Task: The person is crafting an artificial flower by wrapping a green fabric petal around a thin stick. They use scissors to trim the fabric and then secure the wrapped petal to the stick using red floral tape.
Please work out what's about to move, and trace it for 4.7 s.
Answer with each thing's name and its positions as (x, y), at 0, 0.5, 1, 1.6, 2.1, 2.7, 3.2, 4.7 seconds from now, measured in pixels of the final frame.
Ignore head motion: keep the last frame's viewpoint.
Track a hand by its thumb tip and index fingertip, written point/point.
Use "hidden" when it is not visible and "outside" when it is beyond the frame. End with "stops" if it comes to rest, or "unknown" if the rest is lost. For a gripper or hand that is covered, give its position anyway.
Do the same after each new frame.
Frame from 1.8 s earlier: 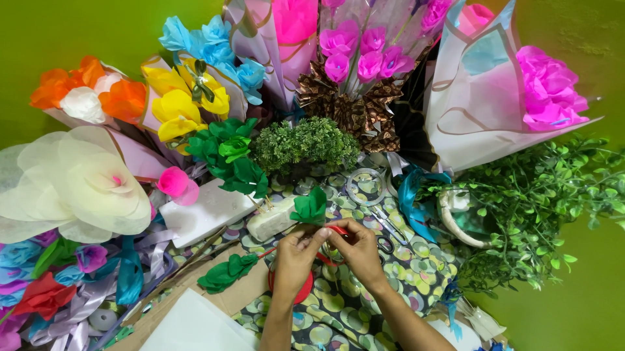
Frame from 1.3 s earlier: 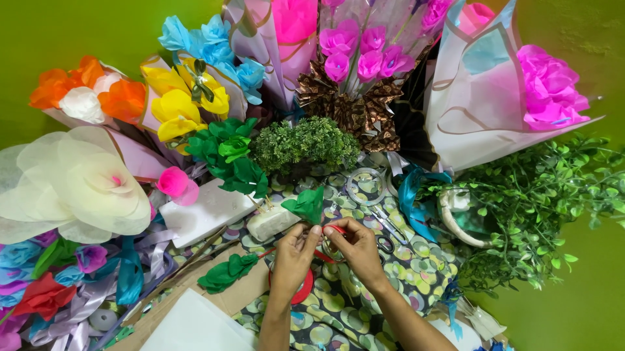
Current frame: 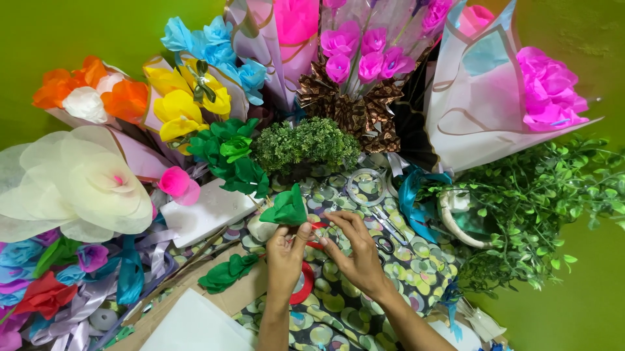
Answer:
green fabric flower on a thin stick: (289, 210) (296, 207) (299, 203) (296, 207) (297, 206) (300, 205) (296, 210) (306, 207)
red floral tape strip: (316, 234) (320, 233) (319, 225) (315, 226) (305, 238) (302, 238) (301, 236) (323, 227)
left hand: (307, 225)/(312, 221) (311, 228)/(318, 238) (317, 229)/(321, 225) (310, 229)/(316, 230) (316, 226)/(320, 228) (317, 226)/(323, 233) (317, 225)/(314, 241) (321, 233)/(325, 227)
right hand: (322, 239)/(324, 214) (327, 237)/(321, 225) (328, 235)/(323, 219) (326, 234)/(318, 220) (326, 234)/(320, 218) (328, 234)/(318, 219) (325, 234)/(318, 218) (328, 226)/(323, 224)

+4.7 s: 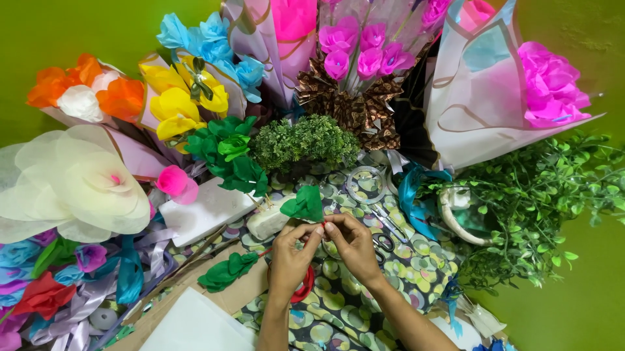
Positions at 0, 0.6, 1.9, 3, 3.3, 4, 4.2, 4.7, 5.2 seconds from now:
green fabric flower on a thin stick: (305, 206) (301, 204) (297, 202) (308, 188) (305, 181) (284, 165) (289, 161) (284, 174) (278, 176)
red floral tape strip: (321, 225) (317, 229) (316, 223) (301, 235) (299, 227) (291, 208) (294, 207) (294, 214) (291, 215)
left hand: (319, 231)/(324, 225) (315, 224)/(322, 228) (314, 225)/(318, 225) (318, 223)/(321, 221) (316, 213)/(318, 210) (305, 197)/(306, 195) (307, 196)/(309, 193) (305, 204)/(308, 201) (302, 204)/(303, 202)
right hand: (326, 225)/(322, 222) (323, 237)/(318, 227) (321, 233)/(323, 235) (330, 235)/(325, 238) (327, 220)/(320, 219) (322, 201)/(318, 203) (322, 200)/(319, 201) (319, 210)/(317, 209) (315, 212)/(316, 211)

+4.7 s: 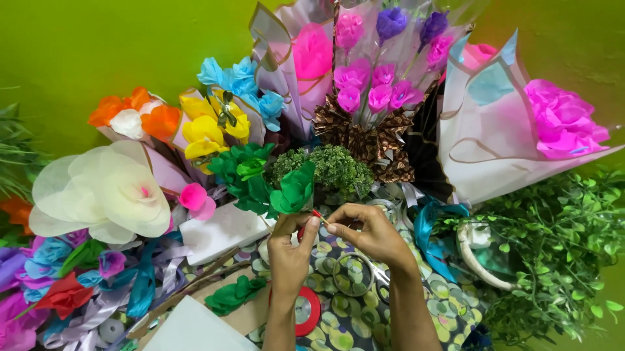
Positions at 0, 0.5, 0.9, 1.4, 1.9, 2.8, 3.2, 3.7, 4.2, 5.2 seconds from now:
green fabric flower on a thin stick: (295, 191) (289, 192) (288, 191) (287, 193) (287, 195) (293, 182) (280, 193) (277, 199) (284, 189) (290, 180)
red floral tape strip: (302, 231) (299, 231) (313, 214) (301, 239) (298, 235) (292, 231) (292, 235) (293, 235) (302, 214) (288, 237)
left hand: (313, 221)/(316, 219) (309, 221)/(312, 219) (312, 221)/(316, 218) (318, 221)/(320, 219) (308, 219)/(316, 225) (306, 216)/(312, 219) (305, 219)/(308, 220) (309, 217)/(313, 222) (305, 217)/(313, 224) (300, 220)/(306, 226)
right hand: (326, 227)/(325, 228) (322, 229)/(324, 229) (319, 228)/(321, 228) (323, 227)/(326, 226) (326, 224)/(329, 225) (313, 229)/(311, 234) (313, 227)/(313, 229) (311, 228)/(315, 229) (313, 239)/(311, 245) (311, 227)/(313, 235)

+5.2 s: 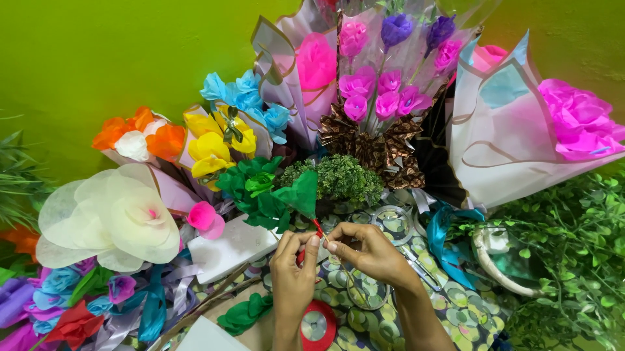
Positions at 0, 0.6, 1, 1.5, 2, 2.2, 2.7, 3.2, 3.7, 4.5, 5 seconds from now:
green fabric flower on a thin stick: (301, 196) (292, 202) (292, 203) (309, 197) (341, 198) (342, 195) (340, 196) (338, 191) (342, 186) (354, 188) (350, 189)
red floral tape strip: (302, 255) (303, 255) (306, 254) (308, 257) (314, 258) (312, 255) (319, 250) (312, 252) (315, 252) (324, 251) (321, 251)
left hand: (314, 238)/(319, 242) (316, 239)/(319, 240) (320, 239)/(321, 238) (321, 243)/(330, 239) (328, 247)/(334, 245) (326, 244)/(332, 242) (334, 244)/(334, 254) (323, 241)/(329, 245) (329, 242)/(333, 246) (338, 243)/(338, 251) (336, 242)/(338, 252)
right hand: (325, 244)/(327, 252) (323, 246)/(329, 250) (321, 244)/(330, 247) (329, 244)/(318, 230) (336, 239)/(335, 240) (333, 235)/(336, 238) (333, 235)/(338, 236) (338, 230)/(342, 239) (338, 227)/(341, 231) (334, 227)/(342, 228) (339, 236)/(336, 231)

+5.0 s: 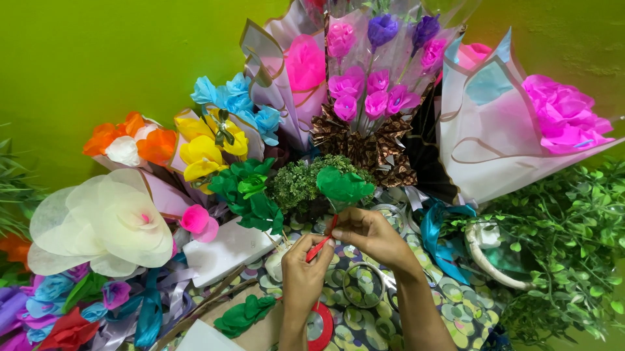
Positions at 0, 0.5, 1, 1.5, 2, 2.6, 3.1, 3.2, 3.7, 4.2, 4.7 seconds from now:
green fabric flower on a thin stick: (343, 188) (348, 191) (341, 183) (348, 185) (344, 185) (344, 180) (349, 177) (348, 176) (334, 179) (341, 179) (343, 184)

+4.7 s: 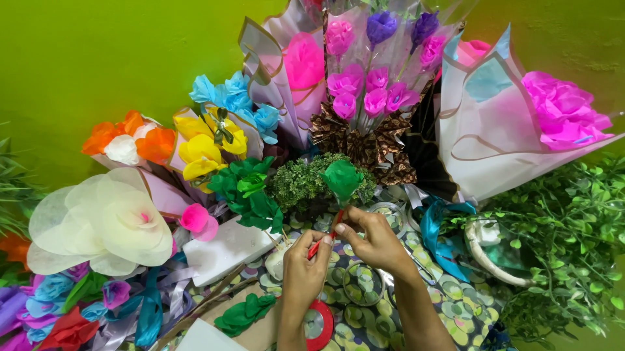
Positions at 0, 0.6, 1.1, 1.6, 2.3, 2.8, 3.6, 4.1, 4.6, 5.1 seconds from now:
green fabric flower on a thin stick: (342, 181) (344, 182) (341, 179) (334, 184) (336, 174) (336, 176) (351, 176) (352, 175) (335, 172) (352, 172)
right hand: (335, 226)/(335, 232) (333, 224)/(339, 228) (330, 224)/(338, 223) (333, 231)/(333, 232) (331, 222)/(332, 223) (331, 221)/(335, 223) (330, 232)/(323, 231) (329, 227)/(325, 226) (328, 227)/(332, 230) (326, 226)/(334, 229)

